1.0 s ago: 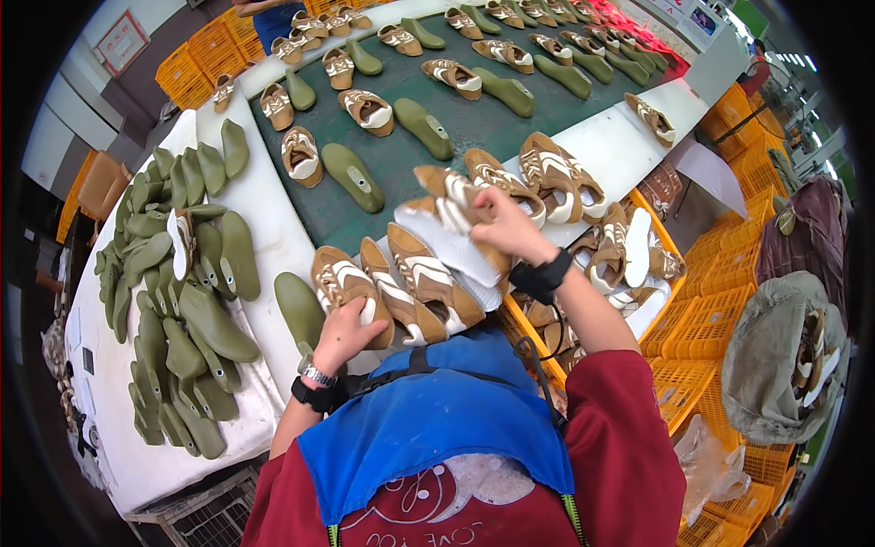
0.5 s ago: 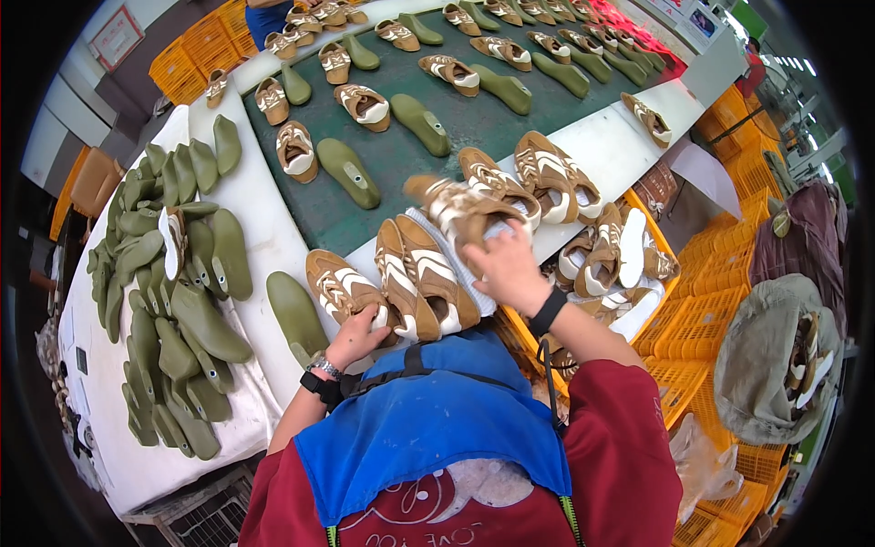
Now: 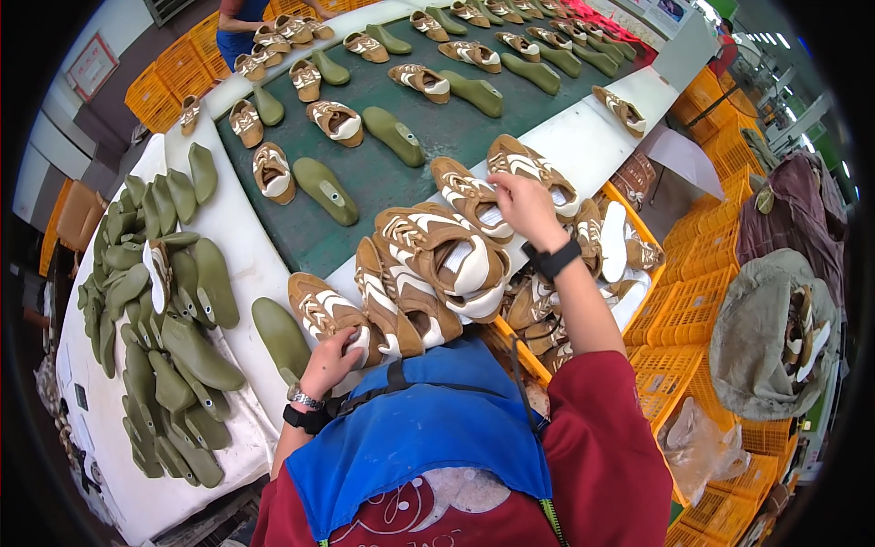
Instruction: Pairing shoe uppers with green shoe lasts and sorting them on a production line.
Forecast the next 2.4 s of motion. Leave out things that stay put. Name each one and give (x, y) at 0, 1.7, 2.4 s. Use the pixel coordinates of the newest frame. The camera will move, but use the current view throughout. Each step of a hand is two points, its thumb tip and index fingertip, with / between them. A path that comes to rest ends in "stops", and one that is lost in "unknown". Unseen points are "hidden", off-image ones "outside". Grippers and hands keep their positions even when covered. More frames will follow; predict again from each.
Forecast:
left hand: (360, 351)/(354, 331) (347, 359)/(339, 343) (346, 380)/(303, 361)
right hand: (496, 191)/(491, 179) (521, 165)/(523, 158) (286, 325)/(273, 319)

